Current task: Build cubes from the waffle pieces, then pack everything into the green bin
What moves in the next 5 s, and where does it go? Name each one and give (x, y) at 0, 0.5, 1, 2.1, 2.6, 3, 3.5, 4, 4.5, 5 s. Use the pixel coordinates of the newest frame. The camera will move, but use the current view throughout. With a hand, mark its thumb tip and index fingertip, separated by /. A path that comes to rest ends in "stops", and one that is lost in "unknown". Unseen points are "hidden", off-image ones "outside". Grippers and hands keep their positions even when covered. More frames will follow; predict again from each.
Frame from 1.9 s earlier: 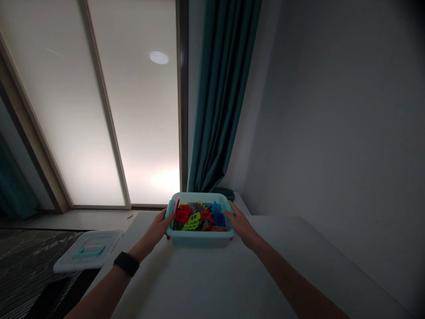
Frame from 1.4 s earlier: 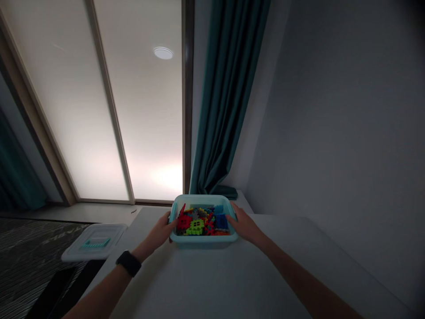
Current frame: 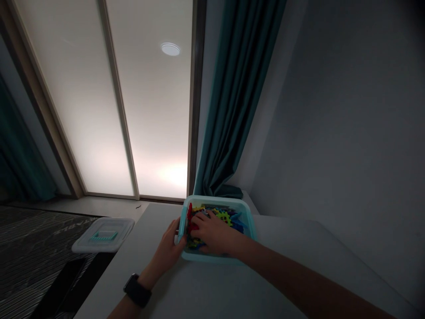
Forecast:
orange waffle piece: hidden hidden hidden hidden hidden hidden hidden (232, 249) (233, 242) (221, 220)
left hand: (185, 234)/(189, 218) (186, 234)/(190, 219) (185, 235)/(189, 219) (183, 237)/(185, 213) (182, 237)/(184, 213) (187, 233)/(196, 214) (238, 253)/(243, 232) (222, 228)/(233, 223) (229, 255)/(224, 246) (215, 227)/(215, 220)
right hand: (197, 248)/(191, 238) (206, 227)/(203, 218) (209, 223)/(209, 210) (213, 257)/(203, 218) (219, 224)/(211, 216) (245, 232)/(246, 215) (251, 242)/(251, 224) (249, 245)/(251, 226) stops

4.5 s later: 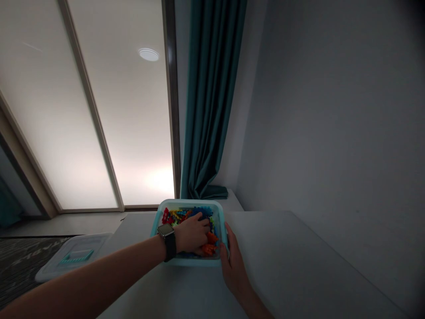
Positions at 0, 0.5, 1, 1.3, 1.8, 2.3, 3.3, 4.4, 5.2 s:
orange waffle piece: (210, 241) (196, 220) (191, 230) (196, 227) (186, 223) (187, 225) (193, 234) (208, 243) hidden
left hand: (206, 255)/(201, 246) (190, 228)/(190, 222) (187, 244)/(195, 231) (197, 234)/(198, 228) (190, 226)/(194, 213) (193, 214)/(192, 215) (189, 249)/(202, 220) (185, 250)/(207, 229) (200, 226)/(203, 215)

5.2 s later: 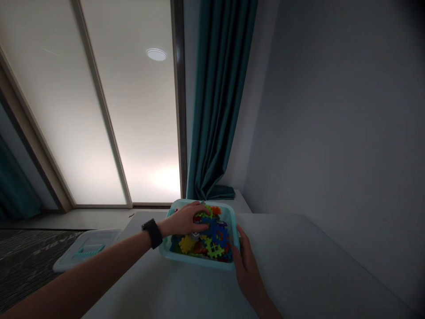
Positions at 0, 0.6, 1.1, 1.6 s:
green plastic bin: (201, 234) (200, 234) (204, 232) (200, 213)
blue waffle piece: (216, 232) (212, 240) (216, 232) (216, 232)
left hand: (209, 227)/(211, 216) (203, 233)/(209, 216) (175, 216)/(178, 222) (173, 205)/(175, 211)
right hand: (234, 246)/(237, 227) (234, 245)/(236, 226) (236, 224)/(236, 215) (232, 207)/(231, 199)

